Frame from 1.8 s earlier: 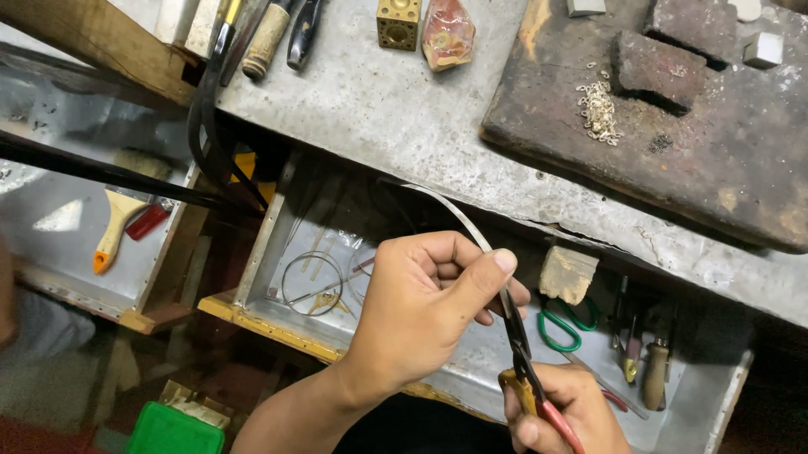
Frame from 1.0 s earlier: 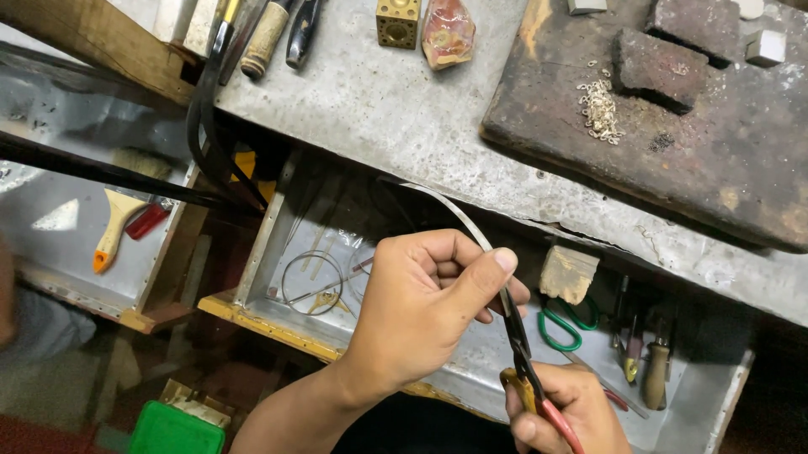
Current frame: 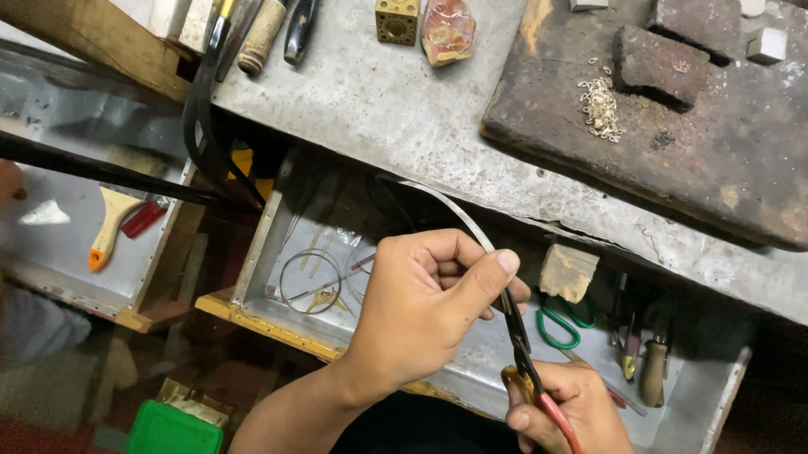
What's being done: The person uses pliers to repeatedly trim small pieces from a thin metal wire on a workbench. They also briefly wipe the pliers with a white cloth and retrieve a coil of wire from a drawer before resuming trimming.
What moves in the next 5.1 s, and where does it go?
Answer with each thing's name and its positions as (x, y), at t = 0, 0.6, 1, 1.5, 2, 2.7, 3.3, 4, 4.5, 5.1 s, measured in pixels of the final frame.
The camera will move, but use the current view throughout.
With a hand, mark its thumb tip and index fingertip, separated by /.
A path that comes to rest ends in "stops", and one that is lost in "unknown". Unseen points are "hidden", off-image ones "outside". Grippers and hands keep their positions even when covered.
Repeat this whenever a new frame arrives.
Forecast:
metal snips with red and yellow handles: (528, 370) (531, 372) (531, 371) (529, 368) (530, 368) (562, 373) (757, 297) (733, 211) (744, 197) (727, 205)
thin flat silver metal strip: (472, 227) (472, 223) (472, 223) (473, 223) (476, 224) (496, 256) (476, 163) (572, 116) (558, 114) (571, 102)
left hand: (515, 257)/(503, 294) (511, 249)/(499, 289) (513, 250)/(501, 289) (513, 250)/(499, 288) (518, 258)/(503, 292) (547, 301)/(526, 287) (700, 131)/(669, 145) (759, 37)/(746, 53) (743, 51)/(730, 56) (727, 38)/(717, 52)
right hand: (504, 410)/(523, 424) (525, 420)/(508, 414) (525, 420)/(510, 415) (510, 412)/(520, 422) (511, 410)/(522, 421) (533, 402)/(576, 407) (662, 337)/(671, 349) (721, 230)/(681, 251) (735, 215)/(689, 246) (719, 224)/(679, 254)

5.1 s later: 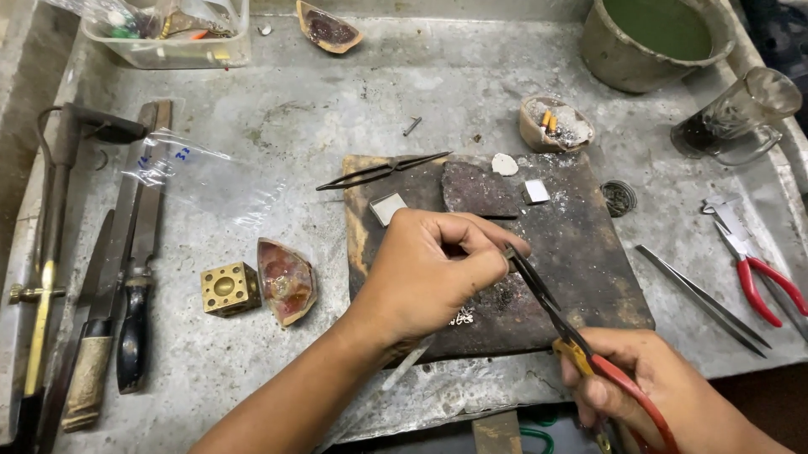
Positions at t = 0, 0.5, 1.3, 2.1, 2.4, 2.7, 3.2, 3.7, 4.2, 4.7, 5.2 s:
left hand: (495, 264)/(492, 288) (495, 260)/(483, 286) (498, 260)/(480, 287) (511, 256)/(479, 280) (508, 258)/(478, 281) (506, 258)/(476, 281) (506, 260)/(482, 283) (506, 266)/(492, 284) stops
right hand: (579, 382)/(570, 392) (575, 381)/(571, 394) (574, 386)/(578, 400) (579, 382)/(566, 397) (565, 383)/(580, 401) (562, 387)/(583, 401) (567, 385)/(571, 401) (578, 383)/(567, 402) (562, 396)/(589, 405) (576, 383)/(571, 404) (559, 384)/(586, 402)

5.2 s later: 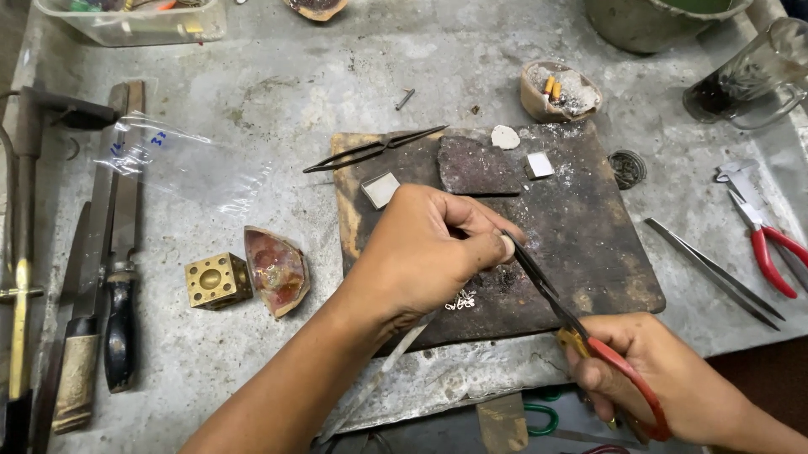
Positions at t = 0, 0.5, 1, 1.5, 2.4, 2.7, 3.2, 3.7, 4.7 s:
metal snips with red and yellow handles: (578, 330) (576, 310) (581, 306) (582, 311) (598, 322) (602, 327) (592, 333) (587, 332) (584, 332)
thin flat silver metal strip: (403, 346) (399, 341) (396, 346) (395, 356) (375, 367) (380, 366) (394, 362) stops
left hand: (503, 248)/(494, 271) (493, 237)/(485, 253) (477, 239)/(472, 260) (475, 250)/(477, 269) (494, 221)/(503, 237) (506, 228)/(509, 252) (503, 246)/(500, 270) stops
right hand: (563, 365)/(591, 382) (564, 329)/(608, 380) (574, 328)/(598, 376) (571, 330)/(605, 381) (587, 349)/(590, 372) (600, 358)/(583, 372) (588, 362)/(578, 377) (571, 363)/(578, 375) (565, 371)/(582, 379)

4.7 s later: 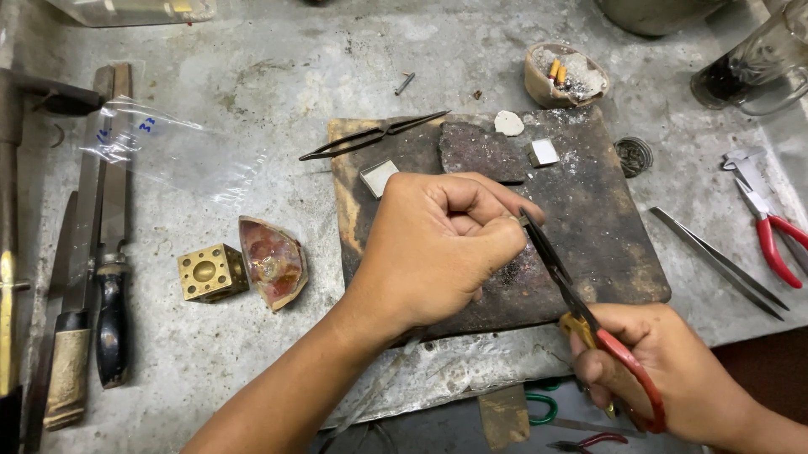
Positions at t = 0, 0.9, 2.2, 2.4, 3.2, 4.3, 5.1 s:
metal snips with red and yellow handles: (588, 323) (589, 323) (591, 323) (587, 318) (583, 296) (608, 324) (615, 331)
left hand: (512, 232)/(506, 263) (512, 232)/(508, 263) (507, 226)/(506, 264) (499, 227)/(487, 265) (478, 236)/(469, 262) (514, 220)/(529, 219) (532, 231)/(532, 245)
right hand: (568, 362)/(585, 370) (565, 358)/(591, 370) (584, 357)/(584, 370) (568, 351)/(594, 372) (573, 309)/(611, 362) (602, 356)/(592, 368) (623, 372)/(597, 379)

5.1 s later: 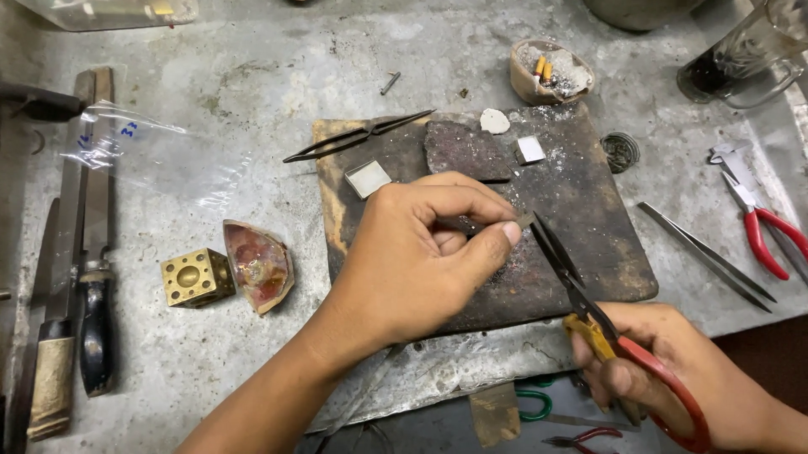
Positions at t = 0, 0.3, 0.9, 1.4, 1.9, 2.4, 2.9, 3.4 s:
metal snips with red and yellow handles: (602, 327) (601, 330) (606, 333) (601, 332) (590, 328) (588, 327) stops
left hand: (515, 229)/(515, 243) (508, 230)/(503, 253) (503, 230)/(515, 242) (503, 231)/(518, 242) (497, 240)/(503, 262) (496, 243)/(496, 268) (492, 243)/(484, 270) (492, 243)/(474, 277)
right hand: (609, 368)/(586, 375) (607, 369)/(585, 376) (615, 373)/(597, 388) (606, 376)/(585, 378) (571, 371)/(576, 370) (565, 368)/(582, 368) (578, 370)/(575, 371) (564, 369)/(579, 370)

